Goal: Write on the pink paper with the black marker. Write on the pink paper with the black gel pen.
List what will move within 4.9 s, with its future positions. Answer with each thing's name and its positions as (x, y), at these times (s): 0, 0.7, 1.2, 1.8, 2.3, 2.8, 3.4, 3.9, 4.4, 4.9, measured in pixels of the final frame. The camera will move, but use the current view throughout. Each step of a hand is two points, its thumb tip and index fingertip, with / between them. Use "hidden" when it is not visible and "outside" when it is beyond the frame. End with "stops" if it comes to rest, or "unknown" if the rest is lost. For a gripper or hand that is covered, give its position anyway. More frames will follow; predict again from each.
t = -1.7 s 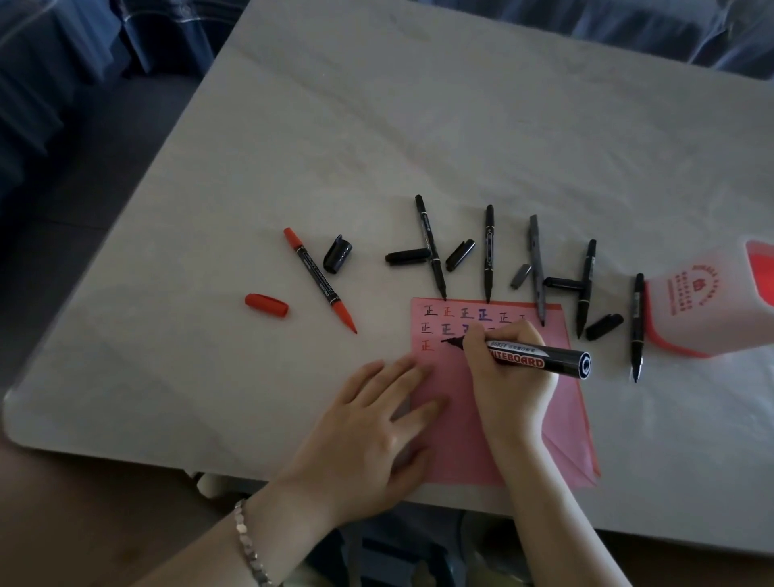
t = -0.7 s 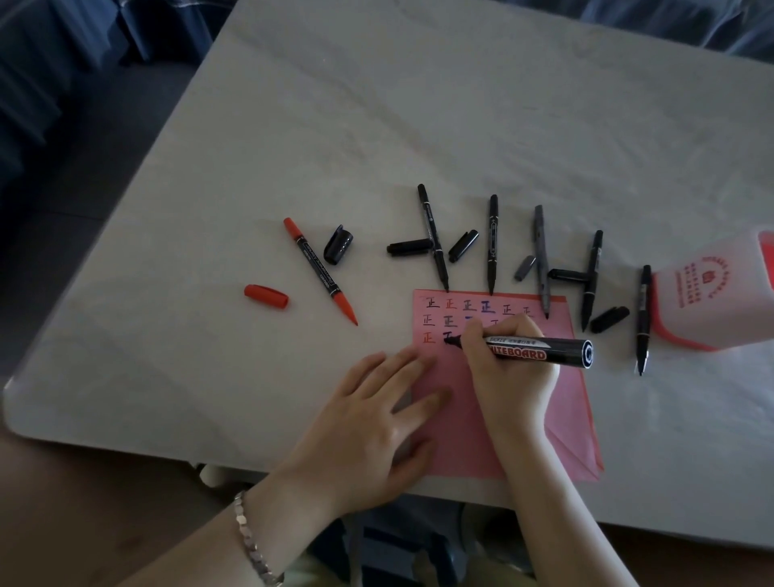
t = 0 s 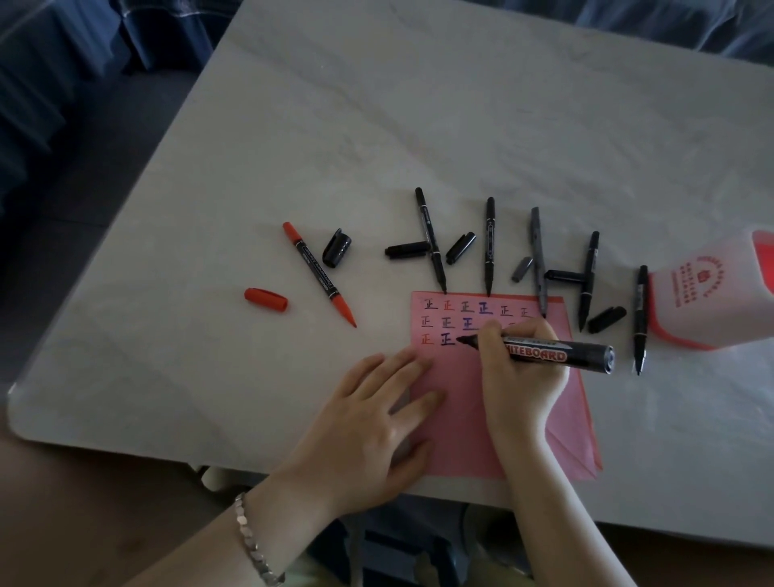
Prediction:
thick black whiteboard marker: (538, 350) (519, 195) (378, 262) stops
slim black pen: (432, 240) (432, 240) (425, 221) (470, 233) (576, 358) (550, 347) stops
left hand: (432, 440)/(439, 396) (422, 435)/(427, 411) (424, 438)/(430, 416) (424, 441)/(430, 416) (430, 440)/(436, 418) (467, 454)/(476, 399) stops
right hand: (489, 318)/(498, 341) (484, 209)/(482, 231) (382, 250)/(406, 256) (461, 246)/(453, 254) (503, 321)/(508, 325) (502, 308)/(503, 346) (496, 313)/(491, 345) (497, 318)/(494, 349) (503, 319)/(497, 349) (494, 320)/(491, 349)

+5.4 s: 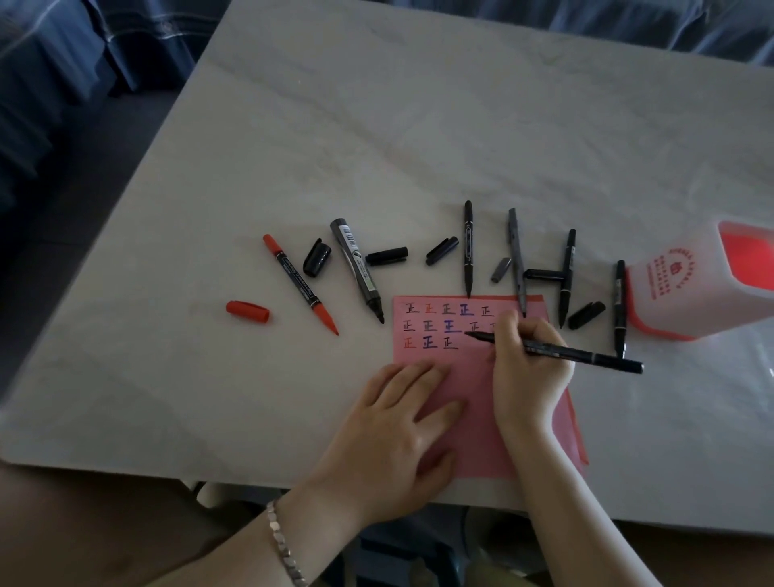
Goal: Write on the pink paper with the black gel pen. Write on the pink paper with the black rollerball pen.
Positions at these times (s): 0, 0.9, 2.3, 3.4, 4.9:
slim black pen: (555, 351) (431, 250) (408, 259) stops
slim black rollerball pen: (468, 248) (468, 248) (551, 357) (544, 352) (553, 355)
right hand: (506, 308)/(495, 338) (408, 254)/(434, 265) (477, 322)/(489, 339) (490, 322)/(497, 349) (498, 328)/(503, 355)

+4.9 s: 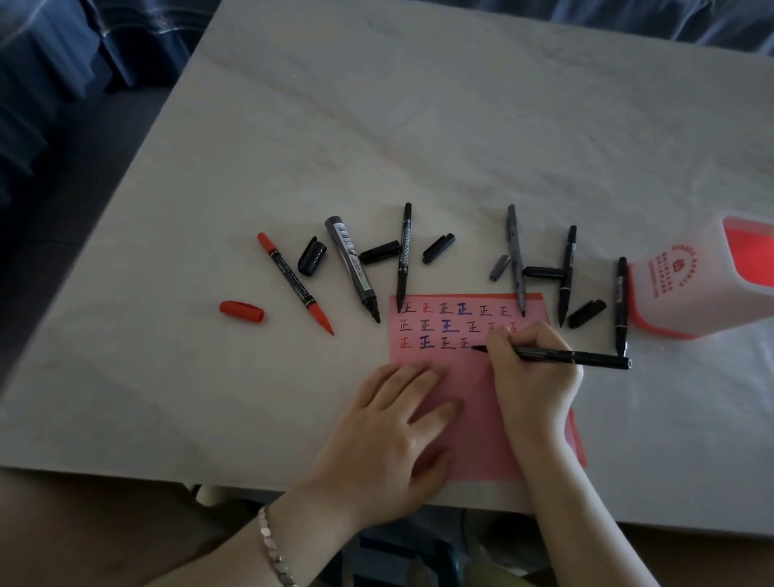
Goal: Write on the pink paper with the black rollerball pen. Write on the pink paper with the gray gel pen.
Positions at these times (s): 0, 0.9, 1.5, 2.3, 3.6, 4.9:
slim black rollerball pen: (551, 356) (584, 282) (468, 263) stops
gray gel pen: (516, 259) (516, 259) (518, 260) (661, 312) (570, 359) (571, 360)
left hand: (450, 449)/(455, 405) (448, 437)/(448, 414) (461, 439)/(474, 407) stops
right hand: (496, 327)/(501, 354) (554, 285)/(534, 309) (519, 245)/(520, 250) (602, 294)/(597, 309) (514, 316)/(514, 350) (511, 325)/(514, 357)

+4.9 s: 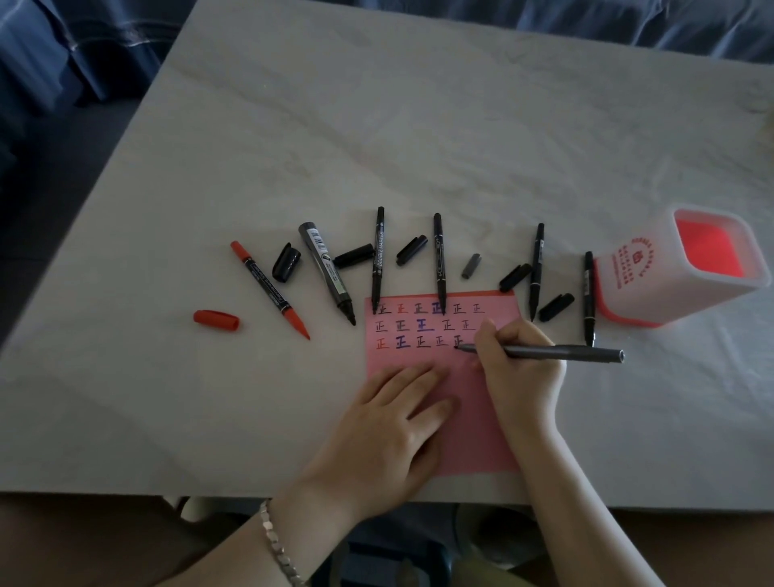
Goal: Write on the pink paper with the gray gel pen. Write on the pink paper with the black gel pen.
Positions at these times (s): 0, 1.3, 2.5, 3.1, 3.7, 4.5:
gray gel pen: (541, 352) (484, 266) stops
slim black pen: (536, 271) (536, 271) (584, 344) (565, 348) stops
right hand: (484, 322)/(487, 352) (481, 258)/(491, 271) (521, 317)/(517, 319) (506, 317)/(516, 345) (499, 318)/(506, 344) (504, 323)/(512, 347)

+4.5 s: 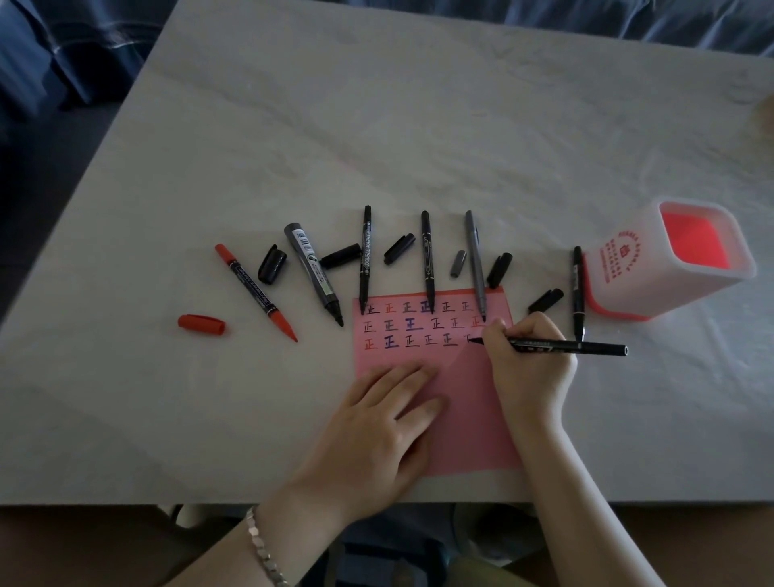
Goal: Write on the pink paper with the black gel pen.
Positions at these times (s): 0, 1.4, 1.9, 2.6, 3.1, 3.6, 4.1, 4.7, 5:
slim black pen: (549, 346) (574, 351) (654, 324) (521, 268) stops
slim black pen with white label: (578, 295) (578, 295) (578, 295) (578, 295) (593, 306) (605, 343) (570, 341) (569, 344) (576, 344)
left hand: (426, 437)/(439, 403) (425, 442)/(432, 409) (466, 439)/(468, 393) (464, 444)/(475, 397) (466, 448)/(475, 398) (469, 446)/(471, 406) stops
right hand: (494, 320)/(502, 345) (510, 311)/(519, 334) (602, 321)/(586, 341) (557, 283)/(565, 284) (580, 313)/(584, 335) (530, 296)/(526, 333) (518, 304)/(513, 343) (519, 309)/(515, 347) (526, 311)/(520, 349)

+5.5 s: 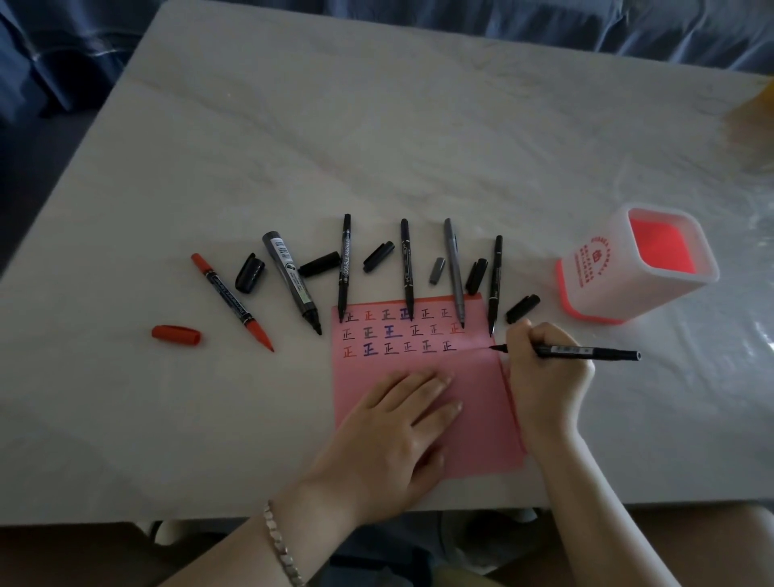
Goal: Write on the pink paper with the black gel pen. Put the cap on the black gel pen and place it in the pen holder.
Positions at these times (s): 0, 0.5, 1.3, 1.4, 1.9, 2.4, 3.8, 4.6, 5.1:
slim black pen with white label: (566, 352) (559, 314) outside outside outside hidden hidden hidden outside
black pen cap: (522, 309) (522, 309) (540, 303) (538, 304) (528, 308) (401, 313) (443, 367) (650, 269) outside
left hand: (445, 448)/(452, 409) (445, 451)/(452, 411) (537, 311)/(523, 290) (549, 304)/(524, 284) (541, 300)/(546, 301) (442, 324)/(441, 303) (501, 379)/(483, 374) (655, 272)/(659, 216) outside
right hand: (520, 322)/(519, 360) (501, 296)/(506, 326) (600, 308)/(602, 355) (615, 311)/(614, 358) (655, 302)/(640, 333) (558, 277)/(524, 294) (470, 334)/(460, 361) (701, 313)/(687, 297) outside

